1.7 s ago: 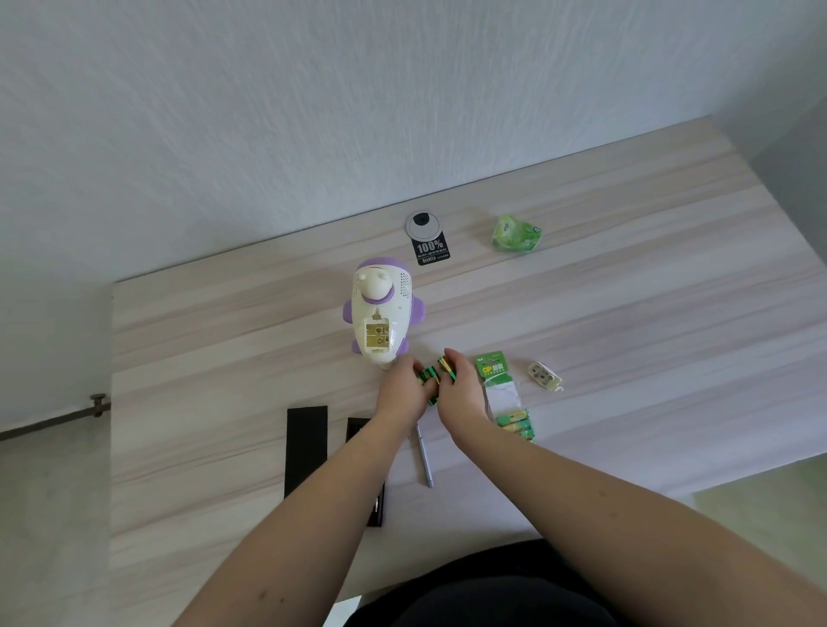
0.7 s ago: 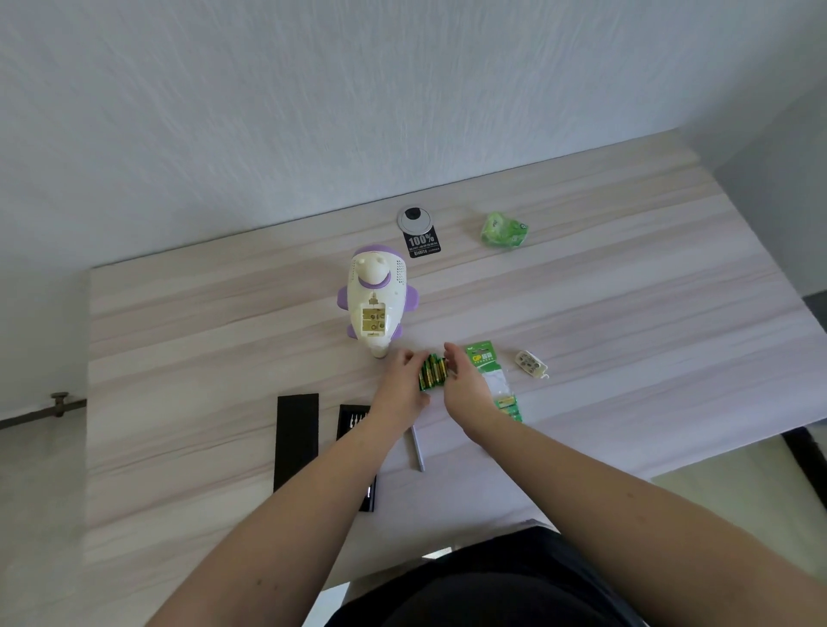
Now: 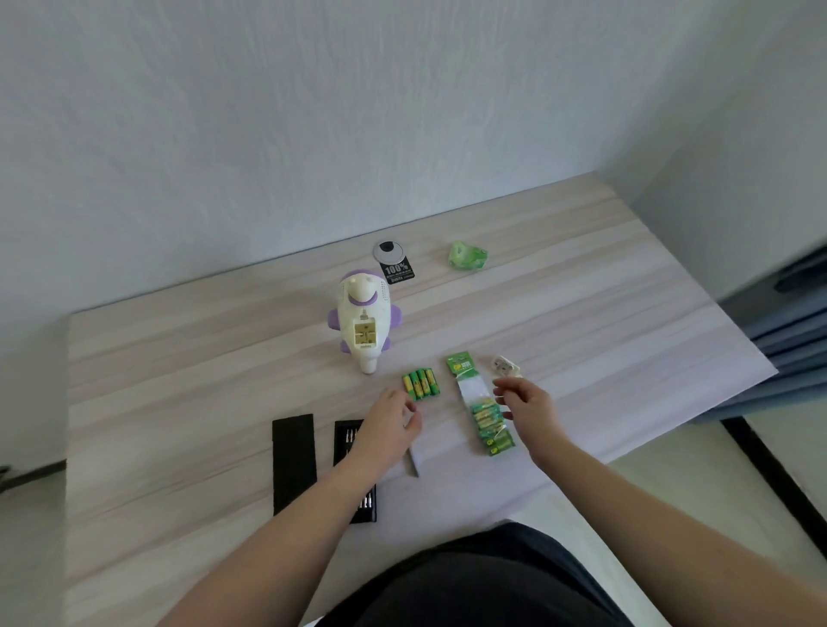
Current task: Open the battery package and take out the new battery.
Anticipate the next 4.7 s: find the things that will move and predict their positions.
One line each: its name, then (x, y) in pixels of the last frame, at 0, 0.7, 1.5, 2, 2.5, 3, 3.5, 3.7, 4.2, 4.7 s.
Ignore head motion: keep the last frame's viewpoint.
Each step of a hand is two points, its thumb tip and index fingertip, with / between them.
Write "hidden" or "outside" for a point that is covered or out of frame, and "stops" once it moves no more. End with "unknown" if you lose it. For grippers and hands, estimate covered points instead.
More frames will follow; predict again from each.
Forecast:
green AA battery: hidden hidden hidden hidden (483, 411) (501, 400) (500, 403) (502, 404) (502, 404) (516, 399)
green AA battery: hidden hidden hidden hidden (484, 404) (499, 394) (503, 399) (505, 399) (505, 400) (522, 394)
left hand: (418, 414)/(414, 409) (477, 426)/(467, 402) (489, 428)/(469, 392) (487, 430)/(469, 393) (490, 429)/(470, 391) (489, 429)/(473, 393) (497, 422)/(474, 389) (501, 417)/(476, 390) (495, 416)/(481, 396) (504, 413)/(475, 386)
right hand: (508, 395)/(492, 387) (510, 399)/(497, 395) (490, 395)/(486, 390) (494, 396)/(484, 385) (511, 398)/(494, 390) (531, 395)/(516, 386) (516, 409)/(508, 404) (515, 406)/(509, 403) (512, 407)/(512, 407) (523, 404)/(526, 417)

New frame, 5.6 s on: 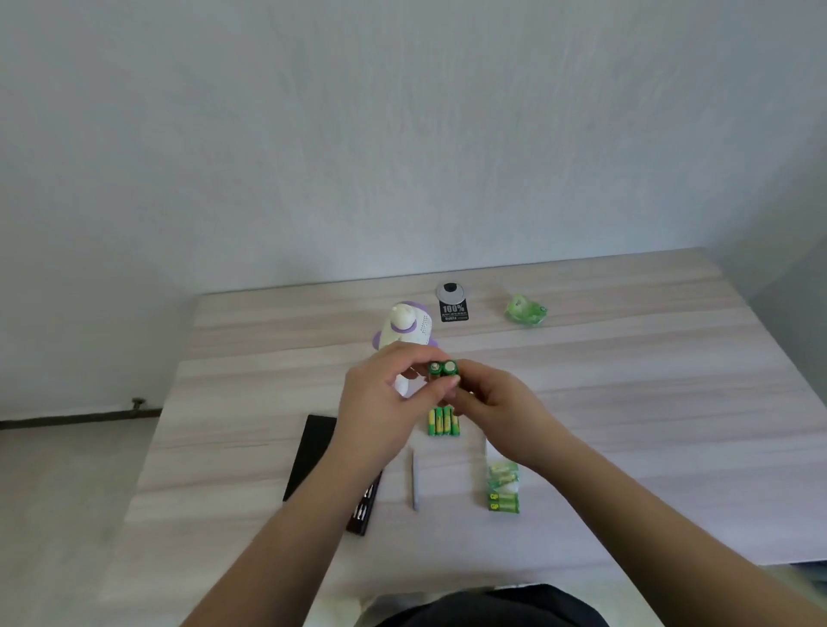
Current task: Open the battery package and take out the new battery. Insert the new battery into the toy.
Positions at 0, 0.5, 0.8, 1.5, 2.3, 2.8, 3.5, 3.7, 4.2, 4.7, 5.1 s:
green AA battery: (434, 371) (325, 356) (314, 356) (359, 371) (399, 357) (389, 346) (383, 337) (393, 340) (404, 346) stops
green AA battery: (450, 370) (341, 355) (327, 356) (369, 369) (410, 356) (426, 341) (423, 340) (417, 345) (417, 347) (416, 352) (414, 354)
left hand: (452, 380)/(451, 359) (332, 366)/(326, 345) (329, 364)/(328, 349) (363, 369)/(361, 358) (407, 363)/(408, 346) (384, 343)/(388, 336) (381, 334)/(375, 329) (396, 341)/(391, 329) (403, 355)/(404, 335) (403, 361)/(404, 348) (404, 365)/(402, 348)
right hand: (442, 386)/(427, 379) (355, 373)/(347, 353) (388, 386)/(393, 362) (419, 388)/(415, 358) (413, 366)/(417, 350) (423, 343)/(426, 331) (426, 339)/(429, 331) (423, 347)/(420, 337) (421, 351)/(420, 335) (421, 363)/(417, 351) (423, 366)/(419, 352)

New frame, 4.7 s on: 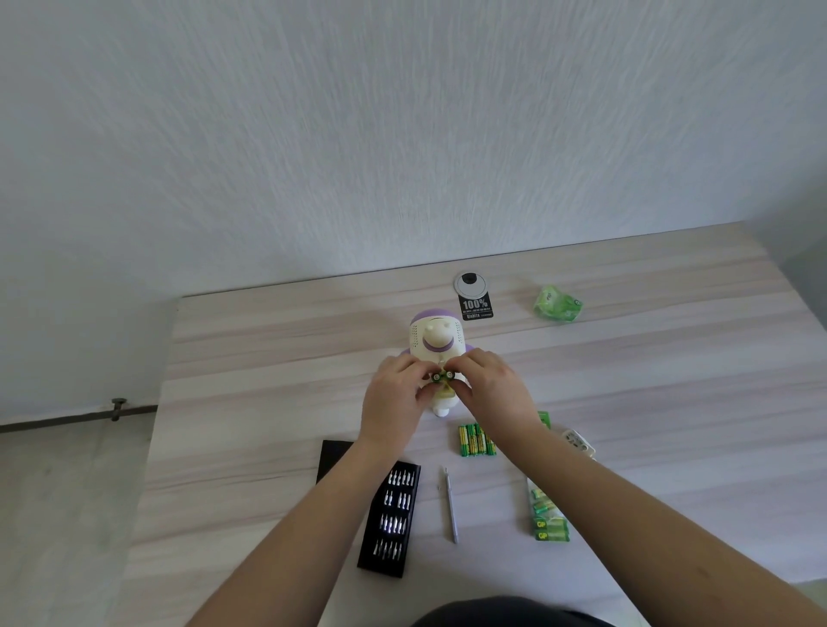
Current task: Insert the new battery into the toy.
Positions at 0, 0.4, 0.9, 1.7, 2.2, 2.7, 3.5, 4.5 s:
green battery package: (544, 500) (544, 500) (544, 500) (544, 500) (544, 500) (544, 500) (561, 483) (552, 477)
left hand: (435, 385)/(435, 370) (437, 390)/(433, 370) (427, 406)/(433, 381) (423, 423)/(431, 383) (420, 429)/(429, 390) (455, 456)/(443, 457) (554, 516)/(541, 476) (549, 523)/(535, 460)
right hand: (456, 387)/(452, 374) (457, 389)/(453, 373) (465, 412)/(458, 379) (454, 406)/(452, 370) (475, 418)/(468, 382) (568, 478)/(557, 464) (572, 504)/(563, 482) (558, 490)/(556, 470)

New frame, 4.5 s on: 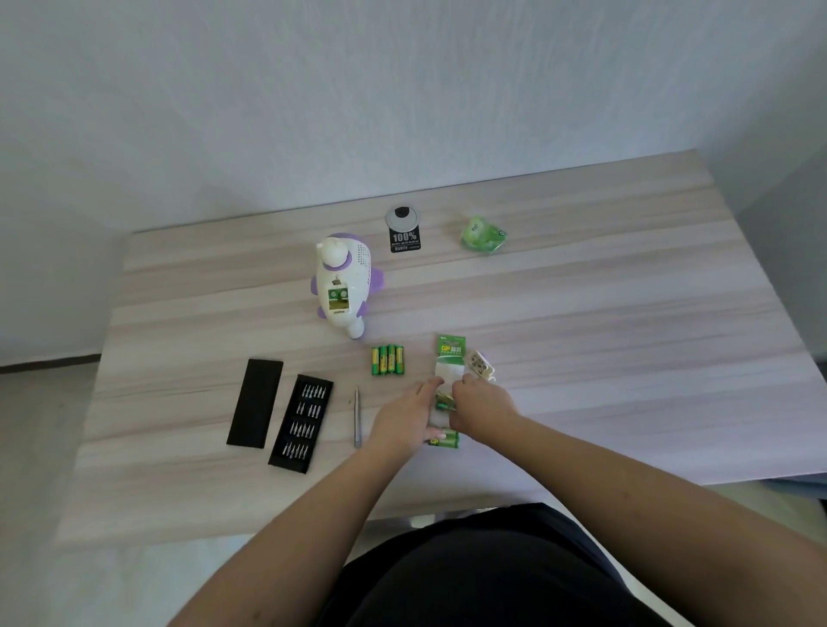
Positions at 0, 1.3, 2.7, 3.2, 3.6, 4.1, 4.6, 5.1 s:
green battery package: (447, 390) (434, 416) stops
green AA battery: (446, 406) (389, 332) (310, 316) (332, 313) (347, 310) stops
green AA battery: (447, 399) (397, 328) (354, 320) (352, 296) (350, 304) stops
left hand: (443, 432)/(439, 378) (391, 343)/(386, 324) (301, 318)/(301, 305) (320, 316)/(322, 300) (331, 316)/(337, 297) (337, 317)/(335, 302) (334, 323)/(326, 294) (340, 318)/(314, 269)
right hand: (456, 404)/(461, 389) (385, 351)/(373, 334) (342, 328)/(344, 314) (348, 301)/(350, 283) (350, 314)/(346, 298) (352, 312)/(350, 303) (356, 310)/(353, 297) (368, 335)/(354, 306)

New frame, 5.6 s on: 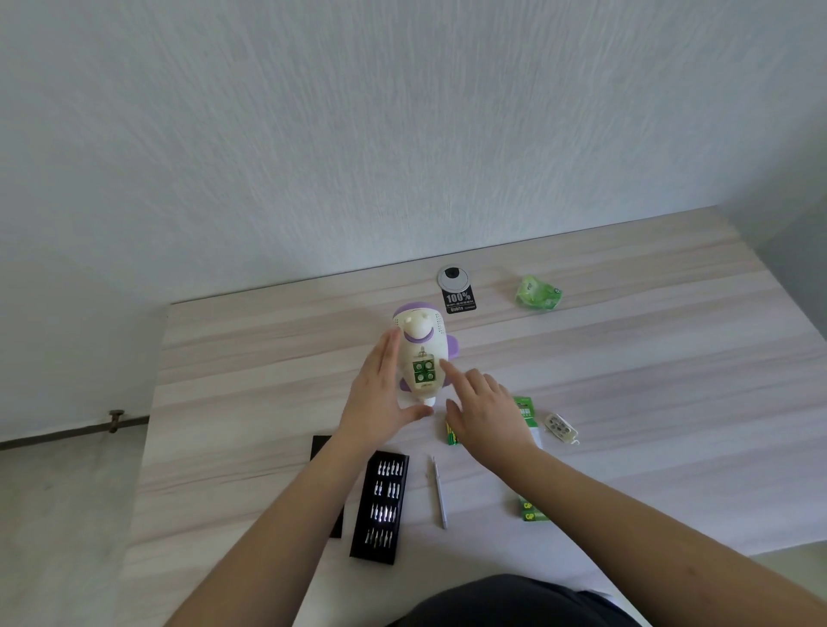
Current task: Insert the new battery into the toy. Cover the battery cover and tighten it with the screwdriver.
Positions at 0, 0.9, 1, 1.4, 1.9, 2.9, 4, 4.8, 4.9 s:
white and purple toy: (423, 352) (402, 369) (399, 371) (412, 376) (409, 377) (415, 369) (397, 390) stops
white battery cover: (561, 428) (561, 428) (561, 428) (561, 428) (561, 430) (493, 378) (425, 344) (419, 353) (419, 354)
left hand: (435, 410)/(393, 330) (397, 397)/(367, 329) (399, 398)/(367, 324) (387, 405)/(408, 355) (394, 403)/(406, 356) (405, 399)/(410, 352) (437, 361)/(430, 338) (416, 362)/(421, 340) (417, 359)/(418, 340)
right hand: (451, 403)/(447, 365) (403, 407)/(425, 355) (404, 408)/(425, 365) (440, 399)/(452, 361) (563, 435)/(570, 417) (502, 384)/(504, 377) (429, 355)/(426, 328) (422, 363)/(427, 341) (426, 358)/(427, 340)

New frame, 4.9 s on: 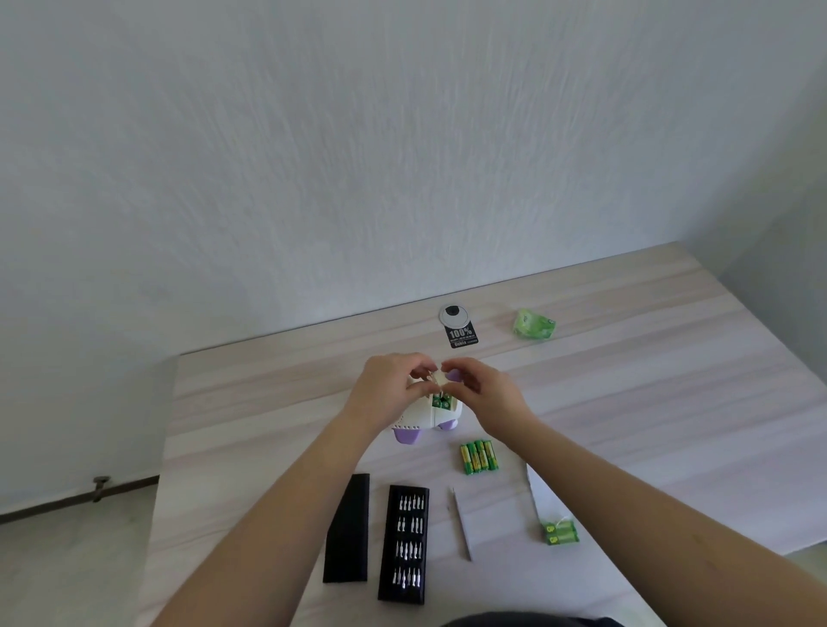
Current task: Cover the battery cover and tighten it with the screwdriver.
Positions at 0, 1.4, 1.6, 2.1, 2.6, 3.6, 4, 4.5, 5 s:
white battery cover: (439, 380) (445, 392) (445, 394) (446, 396) (448, 394) (443, 392) stops
left hand: (438, 385)/(436, 368) (446, 405)/(446, 382) (444, 406)/(444, 384) (449, 405)/(443, 385) (450, 406)/(442, 386) (439, 407)/(437, 379) (434, 414)/(438, 380) (422, 394)/(418, 361) (423, 389)/(413, 378)
right hand: (446, 384)/(443, 368) (460, 396)/(451, 387) (457, 396)/(450, 388) (459, 397)/(452, 388) (451, 387)/(451, 390) (441, 388)/(448, 384) (441, 390)/(448, 385) (436, 395)/(443, 383) (434, 388)/(440, 381)

